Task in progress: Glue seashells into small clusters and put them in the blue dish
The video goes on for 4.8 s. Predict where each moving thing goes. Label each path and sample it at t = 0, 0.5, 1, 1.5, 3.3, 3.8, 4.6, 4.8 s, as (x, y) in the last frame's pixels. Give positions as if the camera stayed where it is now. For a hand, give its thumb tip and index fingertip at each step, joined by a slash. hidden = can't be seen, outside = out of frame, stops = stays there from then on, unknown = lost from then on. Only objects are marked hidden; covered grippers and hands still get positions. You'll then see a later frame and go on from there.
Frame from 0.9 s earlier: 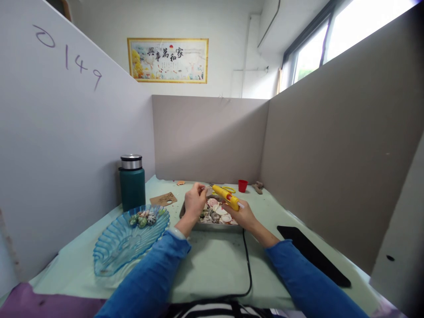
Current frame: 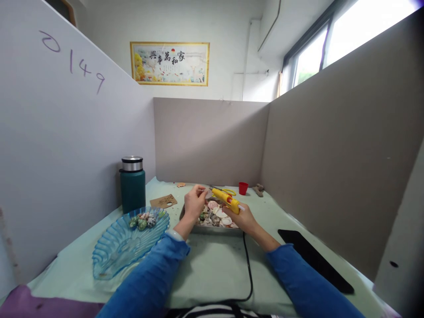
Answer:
yellow hot glue gun: (227, 200) (227, 199) (226, 201) (227, 200) (223, 216) stops
left hand: (207, 191)/(206, 191) (211, 190)/(206, 191) (212, 192)/(208, 192) (209, 191)/(205, 191) (207, 191)/(204, 190) (209, 191)/(204, 191) (212, 192)/(207, 192) (216, 195)/(210, 193)

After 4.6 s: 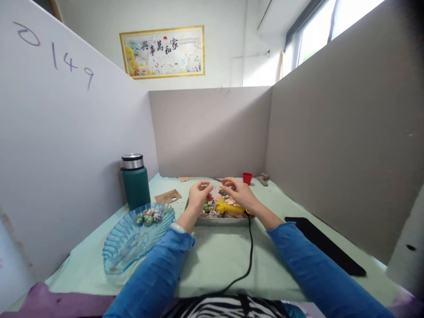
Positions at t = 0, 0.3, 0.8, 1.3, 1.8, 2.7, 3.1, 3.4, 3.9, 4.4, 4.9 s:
left hand: (215, 185)/(210, 185) (219, 188)/(214, 186) (222, 187)/(217, 190) (223, 188)/(218, 189) (224, 189)/(219, 190) (219, 184)/(218, 188) stops
right hand: (223, 187)/(221, 182) (222, 187)/(222, 190) (225, 188)/(226, 194) (226, 189)/(227, 196) (227, 189)/(228, 196) (227, 189)/(227, 195) (228, 190)/(229, 197) stops

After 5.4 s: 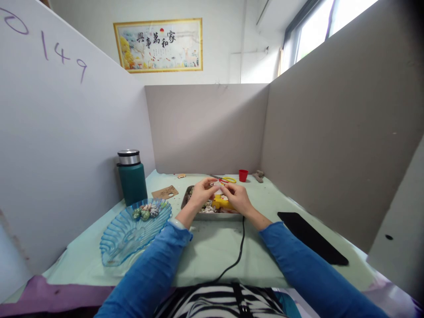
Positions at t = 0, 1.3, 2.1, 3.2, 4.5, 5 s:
left hand: (221, 186)/(217, 181) (221, 186)/(219, 185) (221, 187)/(219, 187) (219, 182)/(218, 184) (217, 181)/(215, 187) (221, 188)/(220, 190)
right hand: (222, 187)/(226, 196) (221, 187)/(224, 196) (223, 186)/(222, 190) (221, 188)/(227, 197) (218, 196)/(217, 187) (219, 193)/(220, 189)

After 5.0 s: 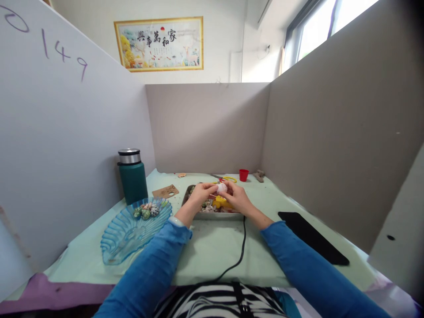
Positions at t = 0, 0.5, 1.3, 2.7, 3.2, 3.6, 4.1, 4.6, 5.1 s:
pale pink scallop shell pair: (221, 188) (221, 189) (221, 189) (219, 194) (219, 190) (219, 192) (218, 192) (220, 190) (204, 188)
left hand: (221, 187)/(220, 189) (220, 188)/(219, 190) (221, 187)/(219, 189) (216, 190)/(217, 193) (216, 188)/(217, 187) (218, 187)/(216, 191) (220, 185)/(216, 193) (222, 188)/(219, 190) (205, 188)/(203, 187)

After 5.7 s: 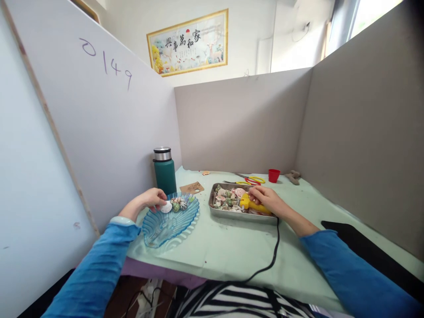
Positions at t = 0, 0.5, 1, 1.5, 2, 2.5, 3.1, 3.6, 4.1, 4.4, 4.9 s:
yellow hot glue gun: (252, 205) (252, 205) (253, 201) (256, 189) (261, 183) (258, 186) (257, 188) (263, 177) stops
white scallop shell with red marking: hidden hidden hidden hidden hidden hidden (243, 196) (246, 192) (251, 191) stops
left hand: (169, 206)/(166, 201) (176, 197)/(173, 193) (233, 195)/(232, 194) (235, 201)/(236, 202) (243, 202)/(243, 206) (228, 192)/(231, 187) (237, 200)/(241, 197) (239, 191)/(239, 185) unknown
right hand: (249, 189)/(250, 196) (250, 188)/(250, 197) (257, 207)/(255, 200) (256, 195)/(255, 188) (258, 189)/(260, 184) (254, 192)/(255, 188) (254, 193)/(254, 189) (257, 185)/(261, 185) stops

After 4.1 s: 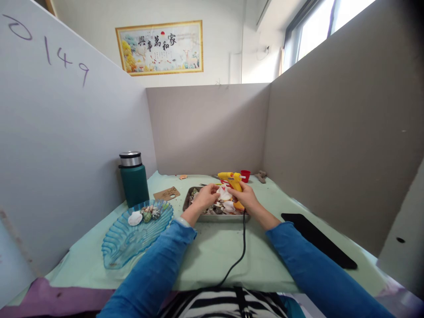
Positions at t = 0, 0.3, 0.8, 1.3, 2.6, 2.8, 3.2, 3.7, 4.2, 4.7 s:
white scallop shell with red marking: (224, 193) (224, 192) (224, 191) (224, 192) (222, 195) (223, 195) (223, 194) (222, 194) (214, 191) (214, 190)
right hand: (227, 189)/(231, 187) (228, 188)/(232, 187) (228, 189)/(232, 187) (228, 189)/(231, 187) (225, 192)/(228, 189) (227, 191)/(229, 188) (227, 189)/(230, 188) (226, 188)/(229, 187) (223, 191)/(226, 194) (221, 193)/(226, 198)

